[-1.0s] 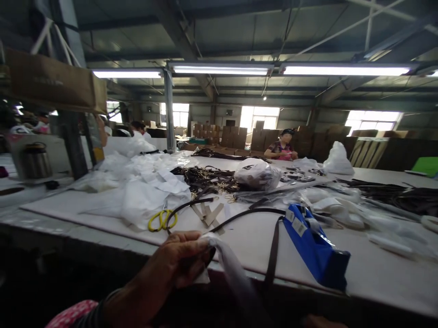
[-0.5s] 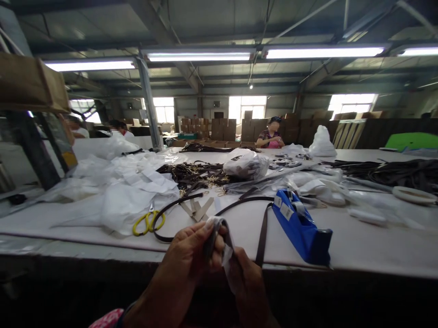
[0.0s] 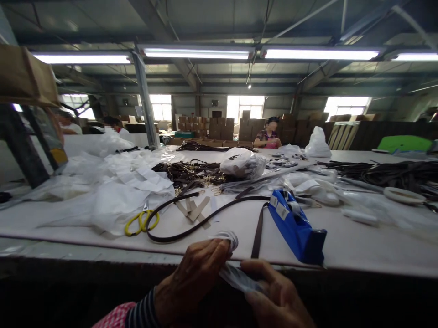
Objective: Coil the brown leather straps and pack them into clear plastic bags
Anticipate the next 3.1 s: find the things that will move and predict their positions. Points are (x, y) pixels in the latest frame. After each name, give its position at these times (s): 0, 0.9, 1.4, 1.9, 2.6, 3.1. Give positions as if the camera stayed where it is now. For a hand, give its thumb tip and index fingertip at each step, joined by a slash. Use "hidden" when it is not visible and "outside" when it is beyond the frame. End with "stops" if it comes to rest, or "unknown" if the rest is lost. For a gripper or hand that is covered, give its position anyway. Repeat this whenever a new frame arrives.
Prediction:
brown leather strap in clear plastic sleeve: (229, 253) (234, 271) (227, 256) (226, 244) (219, 232) (225, 245)
left hand: (228, 259)/(234, 262) (235, 263)/(241, 284) (231, 239)/(237, 258) (228, 244)/(230, 250) (222, 207)/(230, 219) (226, 263)/(232, 261)
right hand: (252, 287)/(243, 261) (247, 256)/(241, 260) (240, 263)/(234, 279) unknown

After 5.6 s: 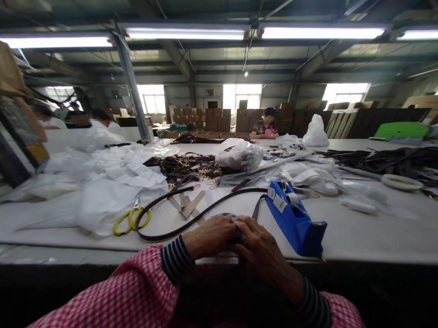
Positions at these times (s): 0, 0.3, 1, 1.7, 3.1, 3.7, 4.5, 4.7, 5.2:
brown leather strap in clear plastic sleeve: (235, 228) (234, 228) (222, 234) (165, 252) (188, 220) (202, 227) (241, 223) (239, 221) (235, 224)
beige paper strip: hidden hidden hidden (182, 203) (210, 251) (225, 274) (240, 231) (238, 230) (235, 216)
right hand: (238, 243)/(232, 225) (234, 242)/(230, 229) (196, 205)/(194, 202) (190, 212)/(190, 206) (205, 260)/(206, 265) (219, 255)/(208, 262) (247, 237)/(242, 245) (246, 233)/(244, 243) (242, 229)/(238, 234)

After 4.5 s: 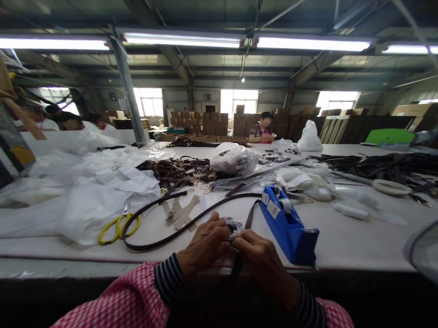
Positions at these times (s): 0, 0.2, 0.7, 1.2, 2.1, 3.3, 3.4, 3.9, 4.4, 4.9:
brown leather strap in clear plastic sleeve: (233, 230) (231, 228) (227, 232) (228, 231) (219, 226) (235, 228) (233, 225) (226, 223) (231, 225) (240, 234)
beige paper strip: (232, 239) (229, 237) (226, 223) hidden hidden (229, 232) (228, 229) (224, 228) (229, 228) (237, 239)
piece of clear tape: hidden hidden hidden hidden hidden hidden hidden (303, 223) (310, 244) (243, 243)
left hand: (229, 242)/(227, 247) (227, 242)/(230, 242) (223, 231)/(230, 222) (230, 220)/(227, 228) (227, 238)/(232, 236) (231, 237)/(231, 237) (232, 232)/(229, 236) (228, 229)/(224, 236) (236, 231)/(230, 241) (246, 248)/(238, 249)
right hand: (238, 245)/(234, 253) (237, 240)/(235, 252) (233, 237)/(230, 242) (227, 238)/(226, 238) (226, 235)/(222, 239) (311, 217)/(303, 214) (313, 218)/(314, 227) (307, 222)/(311, 232) (312, 248)/(320, 264) (245, 243)/(249, 260)

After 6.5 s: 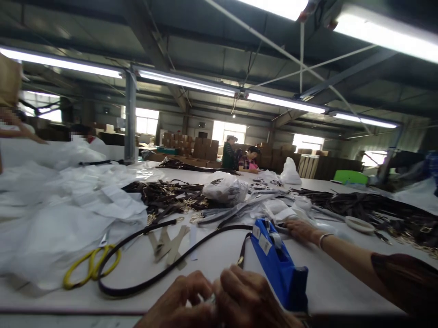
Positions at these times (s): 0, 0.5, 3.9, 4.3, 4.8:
brown leather strap in clear plastic sleeve: hidden hidden (222, 318) (213, 296) (206, 297)
left hand: (215, 307)/(216, 306) (143, 277)/(147, 278) (228, 274)/(216, 308) (211, 294)/(189, 322) (204, 284)/(182, 312)
right hand: (219, 294)/(214, 301) (219, 206)/(213, 205) outside/(239, 317) (240, 286)/(228, 276) (234, 305)/(229, 324)

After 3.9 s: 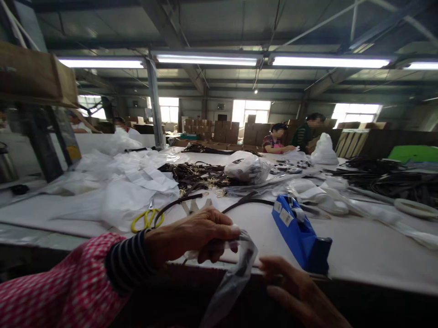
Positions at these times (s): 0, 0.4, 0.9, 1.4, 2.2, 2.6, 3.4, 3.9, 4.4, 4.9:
brown leather strap in clear plastic sleeve: (241, 257) (234, 245) (229, 246) (247, 258) (236, 260) (236, 267) (231, 265) (230, 287) (226, 258) (231, 261)
left hand: (246, 229)/(236, 251) (232, 241)/(216, 258) (226, 234)/(210, 250) (248, 253)/(239, 261) (226, 282)/(235, 288) (221, 288)/(232, 296) (231, 282)/(233, 287) (221, 293)/(210, 303) (229, 242)/(237, 266) (232, 272)/(229, 274)
right hand: (266, 293)/(257, 267) (258, 243)/(247, 235) (253, 257)/(248, 269) (262, 265)/(250, 250) (254, 251)/(245, 248) (251, 256)/(244, 260) unknown

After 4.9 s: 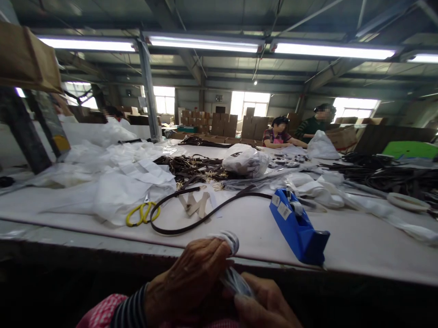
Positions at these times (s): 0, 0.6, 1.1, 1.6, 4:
brown leather strap in clear plastic sleeve: (230, 255) (233, 245) (232, 255) (227, 281) (235, 245)
left hand: (231, 266)/(228, 268) (235, 218)/(250, 238) (241, 277)/(233, 267) unknown
right hand: (242, 298)/(228, 307) (230, 270)/(219, 272) (252, 274)/(244, 301) (239, 282)/(234, 258) (252, 251)/(234, 233)

